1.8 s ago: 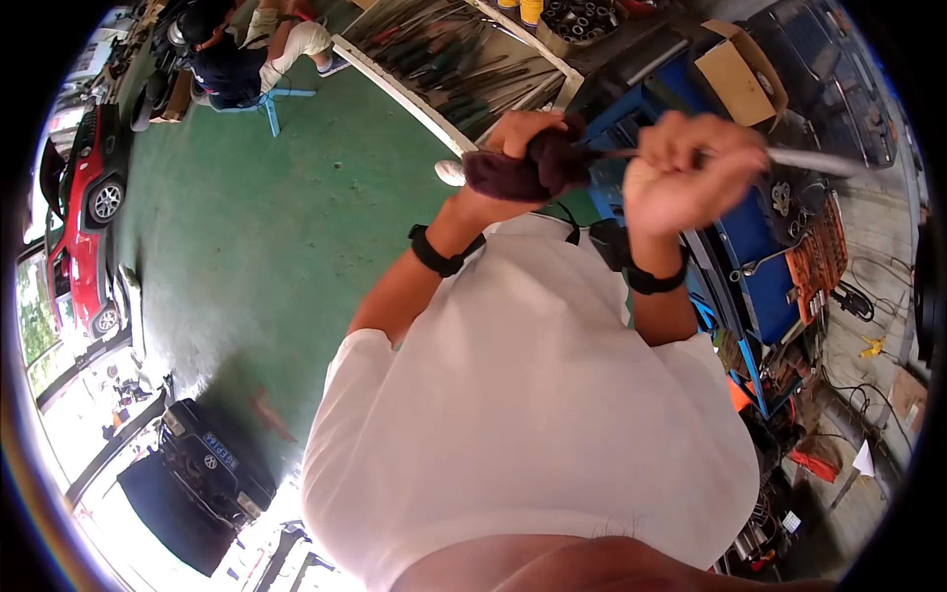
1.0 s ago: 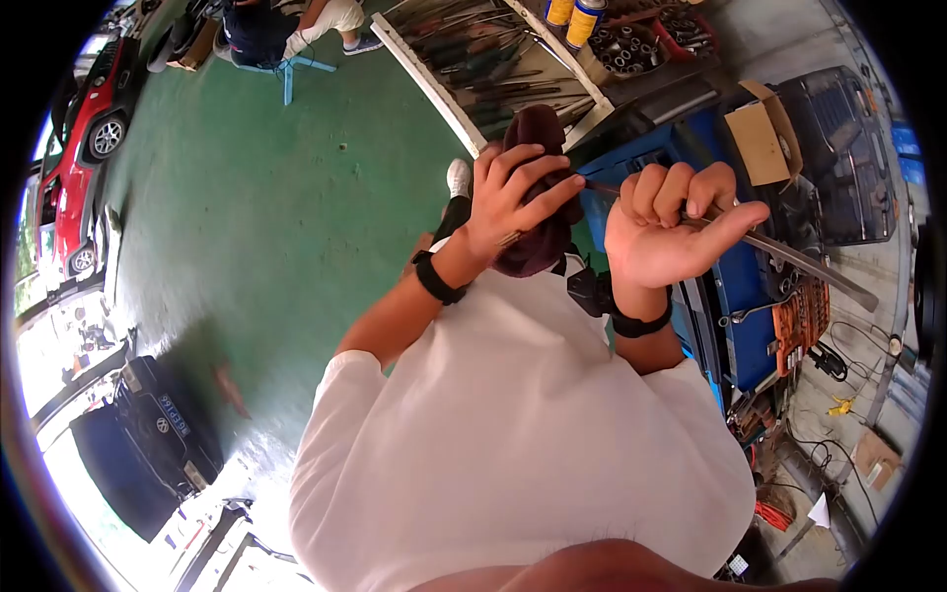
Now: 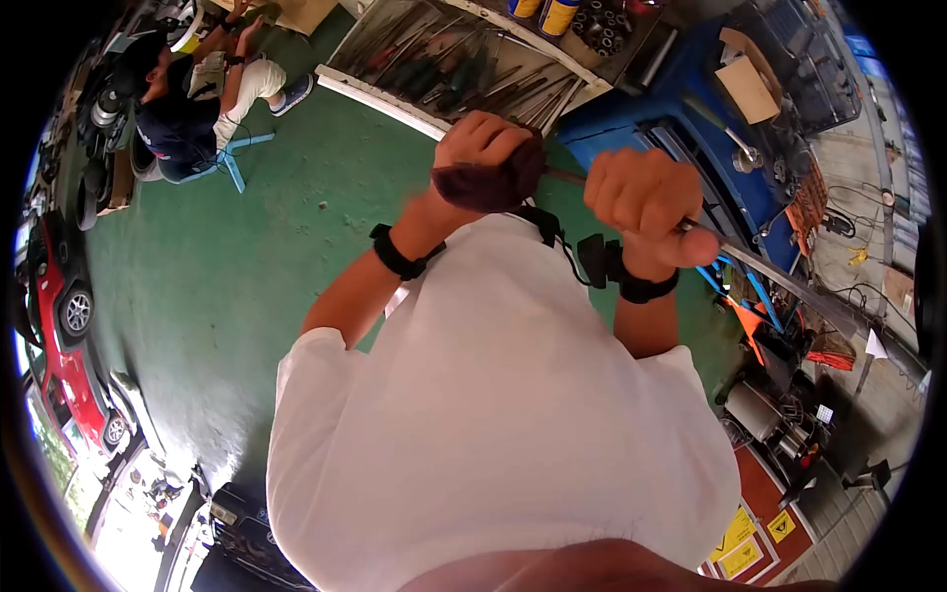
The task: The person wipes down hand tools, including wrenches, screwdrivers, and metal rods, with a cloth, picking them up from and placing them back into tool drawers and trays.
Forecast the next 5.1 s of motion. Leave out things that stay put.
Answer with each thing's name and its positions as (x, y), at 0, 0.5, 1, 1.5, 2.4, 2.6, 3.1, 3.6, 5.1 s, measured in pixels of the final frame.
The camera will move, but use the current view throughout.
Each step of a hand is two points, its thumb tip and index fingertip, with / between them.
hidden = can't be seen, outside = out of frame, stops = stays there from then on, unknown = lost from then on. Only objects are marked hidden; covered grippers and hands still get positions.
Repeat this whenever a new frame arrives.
dark maroon cloth: (490, 178) (450, 172) (492, 154) (478, 159) (446, 171) (412, 189) (408, 153) (472, 173) (421, 103)
long yellow-handled screwdriver: (592, 182) (520, 156) (575, 134) (600, 151) (546, 132) (550, 143) (581, 151) (620, 166) (625, 75)
left hand: (530, 153)/(531, 139) (482, 152)/(486, 129) (519, 143)/(520, 108) (504, 139)/(498, 113) (469, 208)/(478, 156) (441, 221)/(443, 169) (405, 147)/(429, 126) (478, 224)/(506, 172) (456, 112)/(433, 80)
right hand: (716, 271)/(660, 236) (577, 151)/(575, 187) (661, 134)/(657, 183) (662, 154)/(664, 196) (615, 82)/(622, 126) (640, 76)/(636, 128) (786, 149)/(722, 184) (769, 126)/(729, 168) (781, 82)/(743, 115)

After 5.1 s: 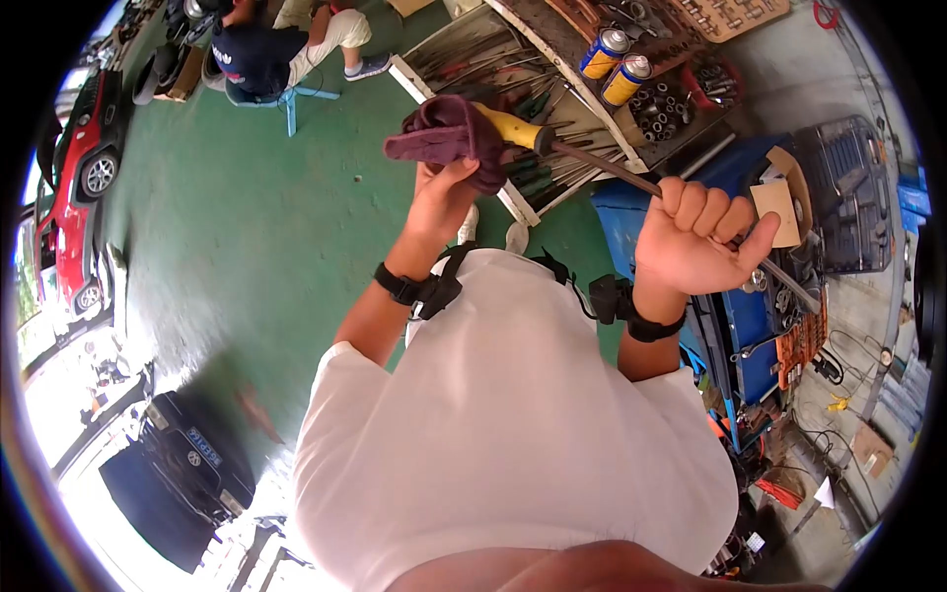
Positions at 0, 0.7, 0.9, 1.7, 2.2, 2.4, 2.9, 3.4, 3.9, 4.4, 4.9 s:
dark maroon cloth: (447, 139) (498, 154) (538, 196) (550, 242) (570, 222) (548, 226) (457, 129) (417, 142) (496, 138) stops
long yellow-handled screwdriver: (621, 173) (664, 198) (648, 222) (670, 245) (660, 221) (668, 220) (556, 126) (501, 149) (551, 155) (549, 155) (552, 144)
left hand: (472, 157)/(466, 121) (532, 185)/(537, 123) (554, 229)/(565, 182) (543, 271)/(560, 230) (569, 261)/(591, 228) (533, 250)/(559, 221) (467, 155)/(474, 138) (426, 160)/(428, 157) (495, 161)/(497, 152) (490, 169)/(495, 159) (495, 162)/(499, 151)
right hand: (777, 219)/(722, 242) (771, 216)/(723, 246) (731, 206)/(696, 243) (743, 205)/(718, 248) (728, 175)/(705, 212) (754, 194)/(721, 222) (636, 124)/(615, 136) (540, 128)/(538, 132) (576, 137)/(583, 143) (583, 139)/(595, 148) (572, 135)/(576, 147)

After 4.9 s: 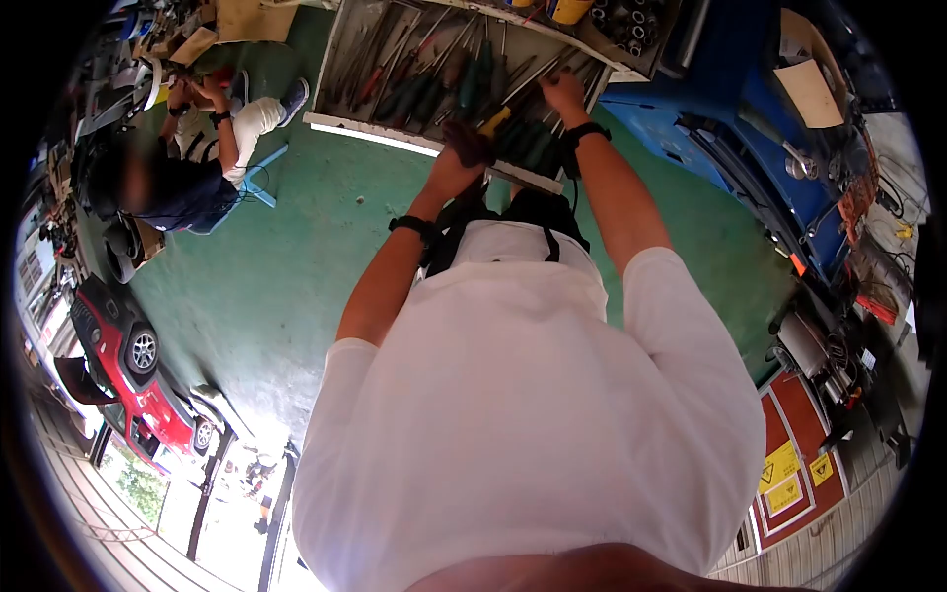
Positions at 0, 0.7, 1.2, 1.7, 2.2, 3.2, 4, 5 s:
dark maroon cloth: (469, 145) (480, 137) (495, 127) (472, 117) (485, 126) (445, 126) (402, 136) (364, 151)
long yellow-handled screwdriver: (525, 93) (528, 91) (533, 84) (515, 87) (524, 94) (513, 92) stops
left hand: (484, 165)/(479, 146) (489, 160)/(486, 137) (502, 155)/(498, 137) (479, 146)/(470, 126) (479, 146)/(474, 133) (455, 144)/(440, 132) (413, 145)/(387, 135) (363, 160)/(353, 154)
right hand: (541, 73)/(552, 81) (534, 107)/(531, 83) (541, 104)/(535, 88) (518, 100)/(514, 79) (511, 108)/(513, 89) (523, 101)/(518, 88) (535, 167)/(525, 151) (568, 163)/(571, 126)

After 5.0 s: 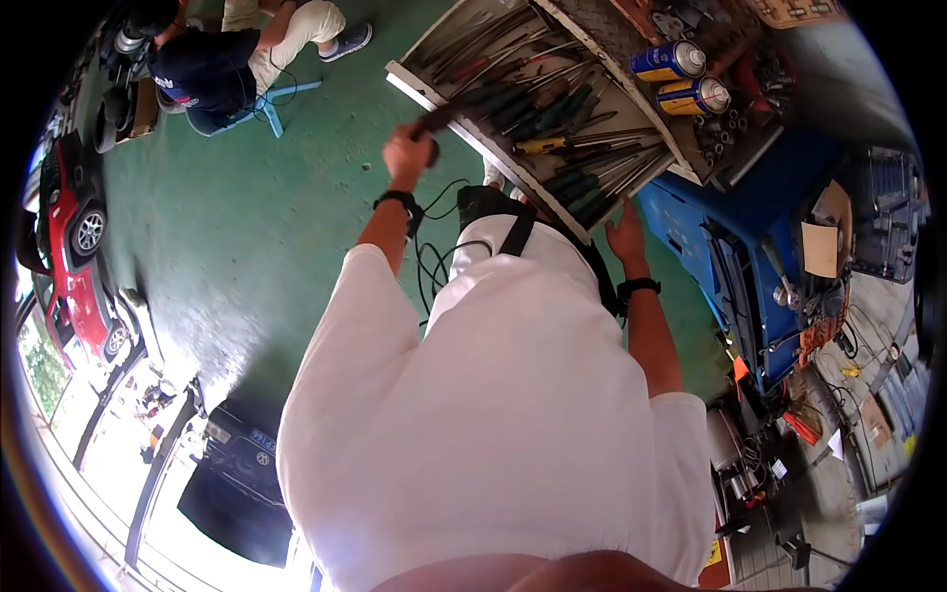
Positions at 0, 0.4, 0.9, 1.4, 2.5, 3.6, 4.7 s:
dark maroon cloth: (431, 127) (404, 88) (471, 141) (588, 234) (634, 212) (600, 257) (545, 196)
left hand: (426, 135)/(418, 124) (416, 96)/(401, 92) (480, 160)/(466, 145) (602, 226)/(592, 224) (565, 226)/(550, 192) (569, 229)/(548, 192) (545, 218)/(552, 191)
right hand: (607, 223)/(624, 194) (600, 231)/(621, 203) (596, 222)/(598, 218) (609, 253)/(608, 208) (640, 213)/(641, 190) (615, 257)/(600, 245) (734, 292)/(746, 281)

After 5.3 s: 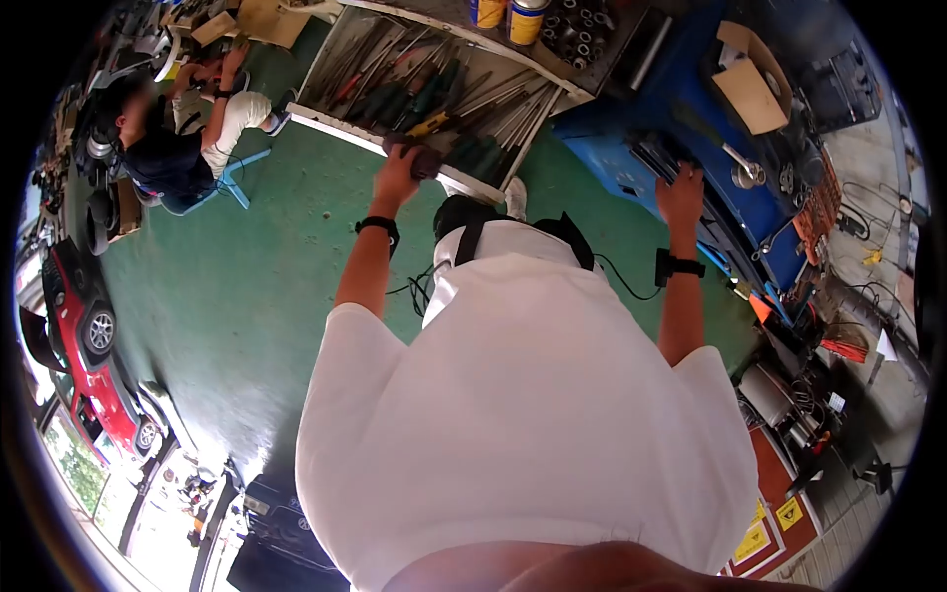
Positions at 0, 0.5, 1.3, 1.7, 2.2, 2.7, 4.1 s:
dark maroon cloth: (416, 155) (419, 141) (381, 132) (392, 144) (387, 165) (421, 115) (642, 278)
dark green-handled screwdriver: hidden hidden hidden (485, 147) (478, 142) (435, 109) (583, 241)
left hand: (413, 175)/(420, 149) (424, 154)/(415, 140) (393, 145)/(376, 129) (402, 166)/(390, 143) (390, 167)/(391, 159) (397, 124)/(425, 107) (619, 293)/(651, 243)
right hand: (662, 178)/(682, 159) (606, 178)/(635, 148) (502, 159)/(492, 150) (493, 172)/(484, 170) (488, 159)/(475, 152) (470, 166)/(458, 155) (639, 253)/(638, 238)

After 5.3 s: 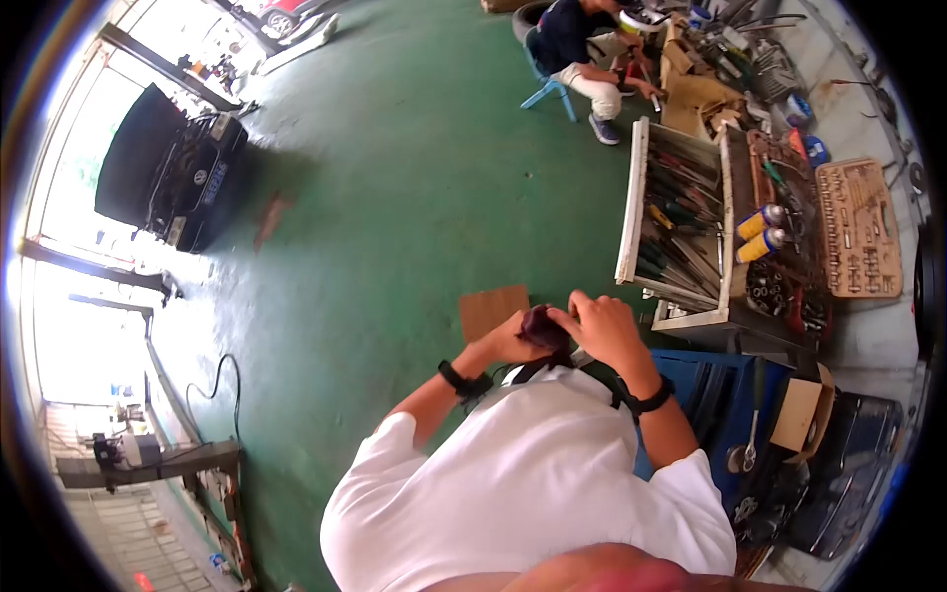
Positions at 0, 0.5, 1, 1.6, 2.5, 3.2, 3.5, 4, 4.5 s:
dark maroon cloth: (543, 329) (535, 373) (507, 375) (544, 357) (588, 348) (657, 401) (662, 389) (586, 359) (566, 329)
dark green-handled screwdriver: (562, 326) (568, 363) (519, 352) (570, 324) hidden (651, 367) (668, 341) (554, 360) (536, 365)
left hand: (551, 353)/(559, 329) (543, 396)/(549, 365) (520, 402)/(504, 337) (534, 379)/(541, 350) (568, 371)/(581, 349) (615, 391)/(626, 369) (618, 384)/(625, 360) (575, 370)/(579, 334) (559, 354)/(565, 303)
right hand: (552, 313)/(581, 319) (543, 362)/(568, 352) (496, 375)/(515, 345) (551, 331)/(570, 312) (566, 363)/(640, 300) (647, 401)/(724, 373) (654, 377)/(743, 366) (588, 345)/(609, 315) (541, 373)/(572, 318)

